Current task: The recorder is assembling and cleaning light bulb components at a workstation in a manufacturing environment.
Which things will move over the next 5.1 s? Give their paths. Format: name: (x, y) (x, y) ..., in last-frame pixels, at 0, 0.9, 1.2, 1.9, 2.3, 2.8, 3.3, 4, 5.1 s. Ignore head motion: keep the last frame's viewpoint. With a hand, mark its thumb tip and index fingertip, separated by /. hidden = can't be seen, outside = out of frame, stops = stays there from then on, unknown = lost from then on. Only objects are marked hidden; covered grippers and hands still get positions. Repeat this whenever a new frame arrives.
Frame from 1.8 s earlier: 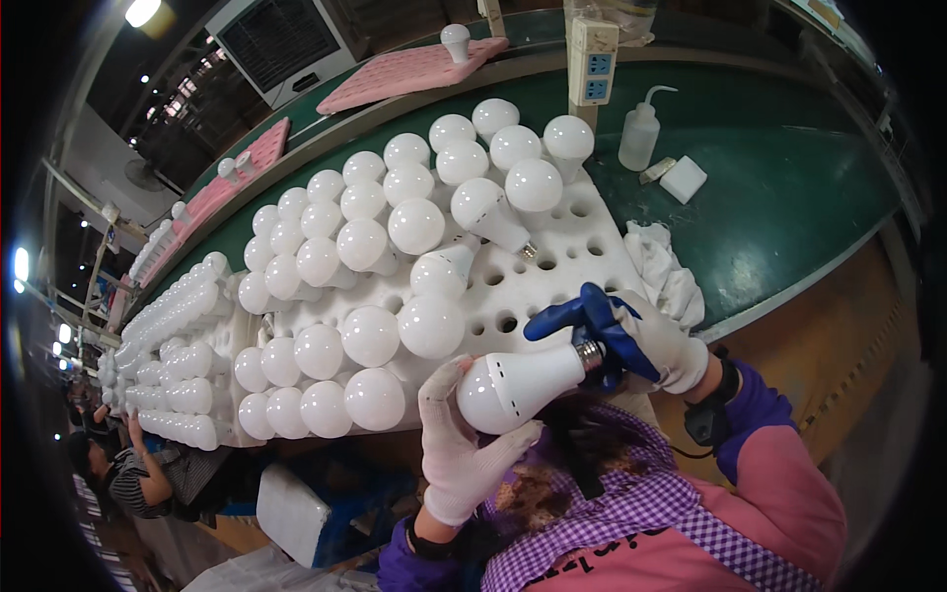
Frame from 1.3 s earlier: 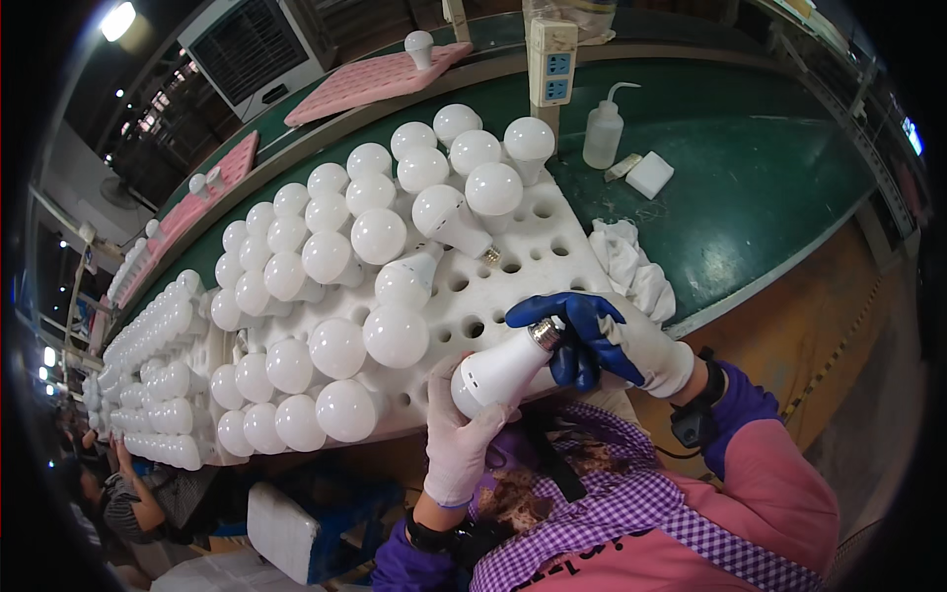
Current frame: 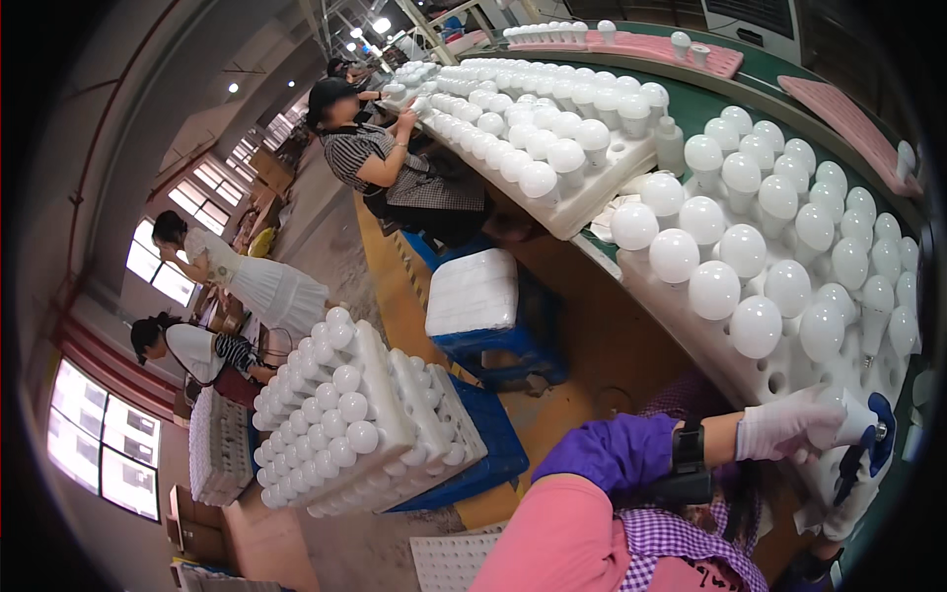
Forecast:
white LED bulb: (821, 334) (821, 334) (821, 334) (823, 335) (822, 337) (821, 382) (823, 396) (822, 405) (791, 385)
left hand: (836, 429)/(846, 401) (816, 421)/(824, 402) (814, 447)/(830, 383) (809, 366)/(839, 308) (808, 377)/(826, 291) (812, 405)/(802, 337) (809, 396)/(815, 362) (801, 413)/(817, 381) (782, 392)/(783, 366)

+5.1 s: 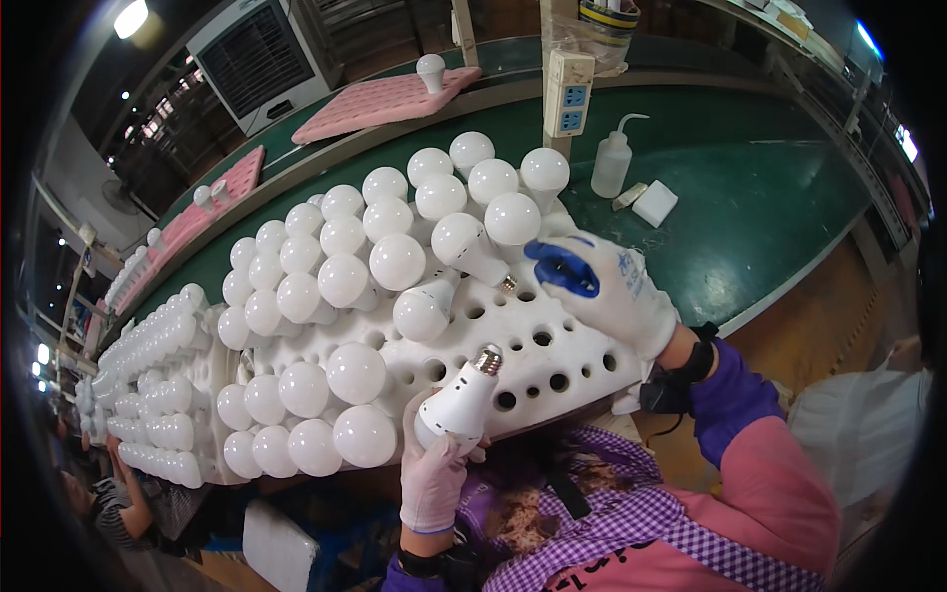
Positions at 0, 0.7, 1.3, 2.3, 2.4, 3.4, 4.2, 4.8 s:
white LED bulb: (457, 406) (480, 369) (490, 359) (509, 348) (511, 348) (533, 351) (517, 350) hidden
crumpled white cloth: hidden (624, 289) (667, 294) (679, 267) stops
left hand: (447, 436)/(440, 395) (453, 404)/(431, 372) (454, 399)/(428, 371) (488, 387)/(455, 354) (489, 383)/(456, 351) (501, 381)/(477, 350) (458, 379)/(454, 353) (408, 366)/(448, 347)
right hand: (548, 283)/(539, 245) (628, 328)/(622, 305) (701, 253)/(701, 224) (583, 316)/(570, 277) (577, 318)/(563, 281) (561, 333)/(540, 321) (561, 309)/(544, 265) (563, 295)/(559, 260)

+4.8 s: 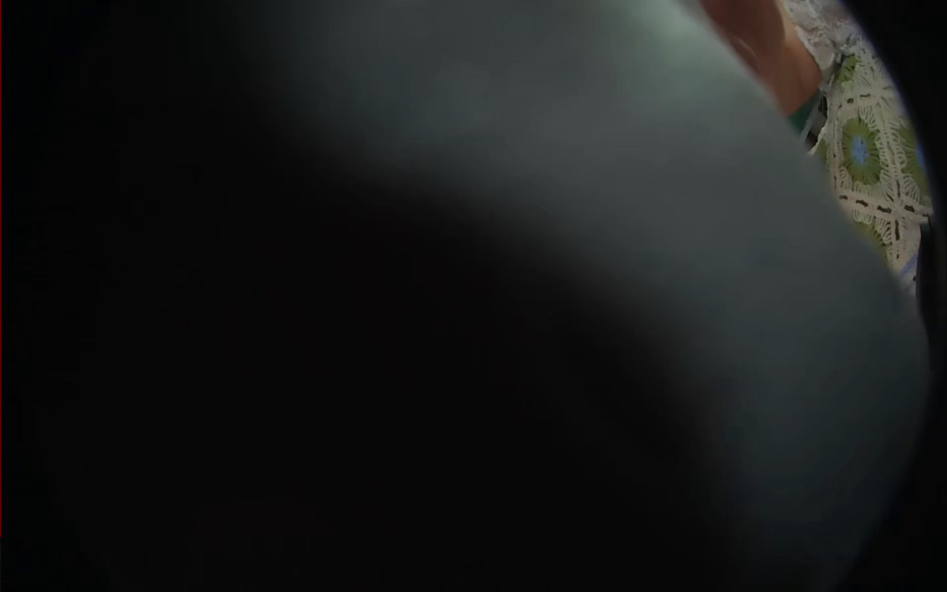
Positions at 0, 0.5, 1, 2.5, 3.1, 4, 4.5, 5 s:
white LED bulb: hidden hidden (465, 379) (254, 278) stops
white LED bulb: (367, 371) (367, 371) (367, 371) (407, 395) (433, 410) (437, 420) stops
left hand: (371, 424)/(408, 394) (392, 440)/(416, 406) (472, 426)/(421, 374) (428, 417)/(372, 393) (390, 423)/(422, 391) (429, 479)/(438, 398) (443, 449)/(427, 389) (480, 441)/(401, 395)
right hand: (489, 325)/(469, 295) (522, 254)/(516, 236) (502, 300)/(477, 296) (467, 324)/(441, 309) (444, 367)/(428, 361) (483, 422)/(437, 375) (462, 359)/(443, 367) (467, 400)/(438, 364)

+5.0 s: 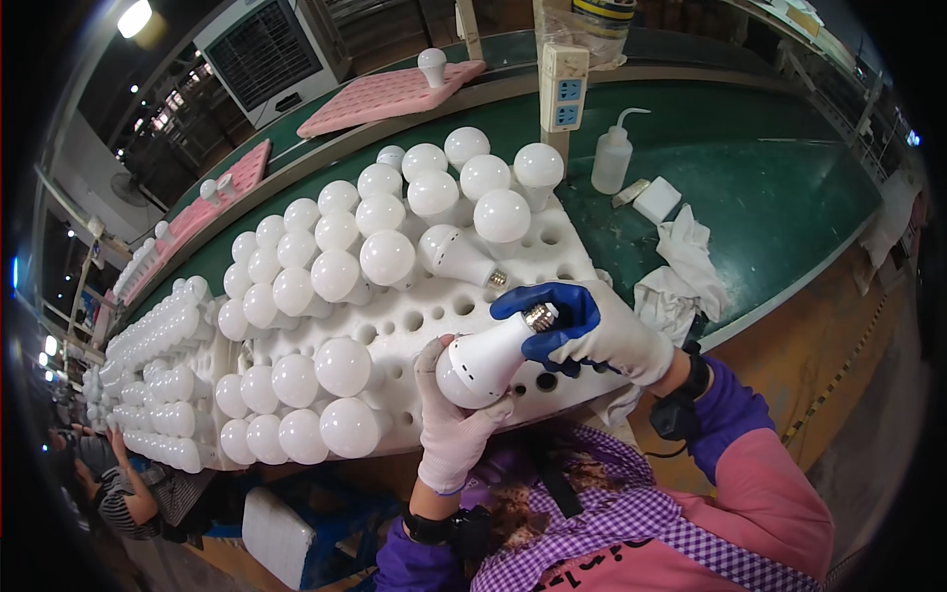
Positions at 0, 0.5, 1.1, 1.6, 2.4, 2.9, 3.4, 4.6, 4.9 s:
white LED bulb: (487, 361) (480, 354) hidden hidden hidden hidden hidden (391, 156) (391, 156)
white LED bulb: (456, 256) (456, 256) (469, 260) (514, 328) (497, 363) (502, 368) (494, 362) (344, 130) (344, 130)
white LED bulb: (502, 218) (502, 218) (502, 218) (502, 218) (502, 218) (502, 218) (502, 218) (500, 216) (493, 268)
left hand: (514, 400)/(444, 334) (475, 376)/(458, 329) (453, 279)/(461, 229) (521, 356)/(479, 306) (465, 384)/(480, 339) (471, 409)/(487, 342) (511, 401)/(478, 330) (531, 240)/(475, 195) (506, 293)/(450, 257)
right hand: (525, 352)/(503, 310) (536, 359)/(513, 317) (481, 122)/(488, 87) (583, 271)/(564, 236) (535, 386)/(518, 315) (556, 381)/(539, 327) (548, 368)/(536, 308) (553, 178)/(552, 152) (579, 262)/(542, 247)

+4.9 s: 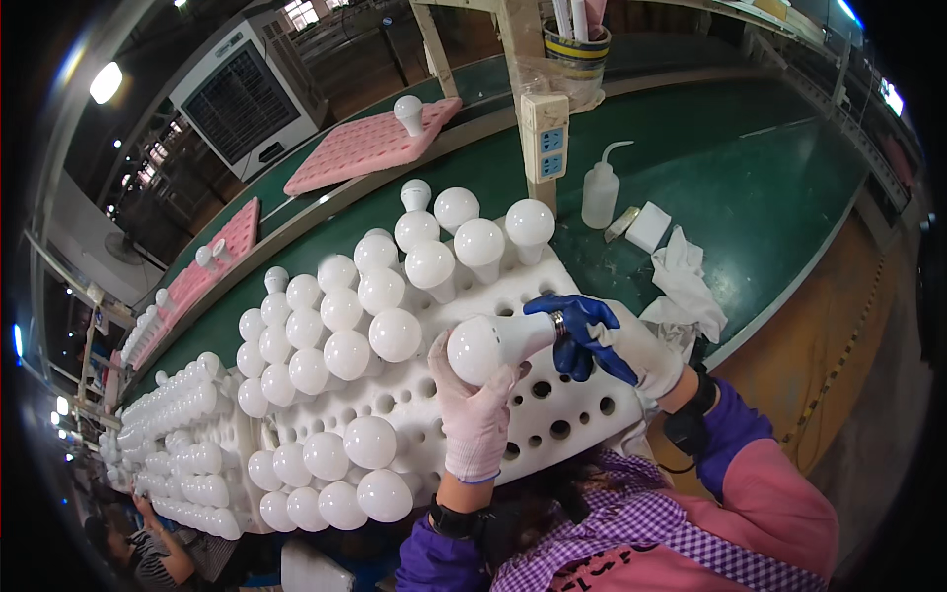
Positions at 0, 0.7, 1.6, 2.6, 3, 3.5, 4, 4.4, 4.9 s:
white LED bulb: (496, 345) (486, 384) (478, 392) (488, 390) (492, 388) (497, 385) (507, 388) (515, 390) (516, 390)
small tied white wiping wad: (602, 320) (602, 320) (602, 320) (602, 320) (602, 320) (602, 320) (602, 320) (602, 320) (586, 297)
left hand: (510, 363)/(452, 326) (523, 406)/(469, 362) (518, 422)/(450, 373) (502, 428)/(474, 368) (523, 420)/(464, 369) (515, 411)/(483, 362) (531, 414)/(480, 367) (521, 421)/(475, 370) (518, 421)/(472, 373)
right hand: (576, 327)/(539, 310) (516, 364)/(514, 313) (515, 431)/(513, 326) (532, 407)/(509, 346) (535, 389)/(520, 350) (541, 392)/(520, 340) (555, 384)/(540, 354) (622, 314)/(625, 277) (618, 314)/(601, 290)

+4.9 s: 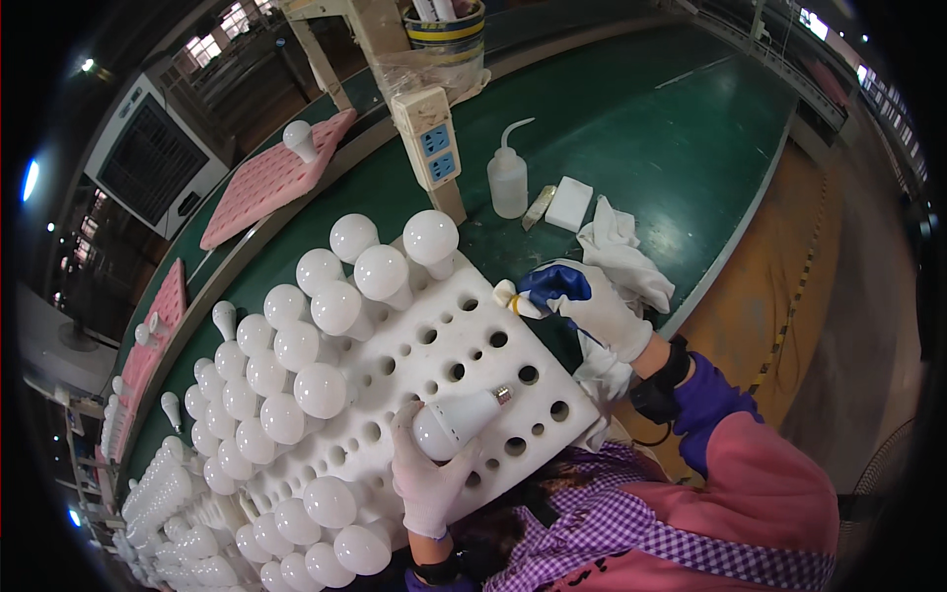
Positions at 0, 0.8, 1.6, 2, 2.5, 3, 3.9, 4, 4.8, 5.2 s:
white LED bulb: (456, 422) (463, 424) (464, 425) (453, 429) (448, 431) (450, 427) (425, 431) (424, 430) (412, 417) (429, 427)
small tied white wiping wad: (515, 299) (480, 347) (470, 326) (449, 401) (453, 433) (429, 412) (425, 346) (427, 346) (429, 359) hidden
left hand: (474, 442)/(414, 404) (482, 445)/(422, 408) (485, 443)/(423, 410) (483, 445)/(421, 407) (483, 442)/(419, 405) (483, 441)/(420, 402) (455, 460)/(387, 412) (453, 460)/(386, 411) (384, 437)/(402, 410) (424, 462)/(396, 403)
right hand: (554, 308)/(531, 286) (489, 358)/(480, 322) (483, 342)/(473, 311) (485, 408)/(452, 385) (487, 435)/(459, 427) (475, 415)/(448, 405) (442, 342)/(431, 328) (442, 343)/(431, 329) (458, 350)/(436, 322) (463, 395)/(425, 364)

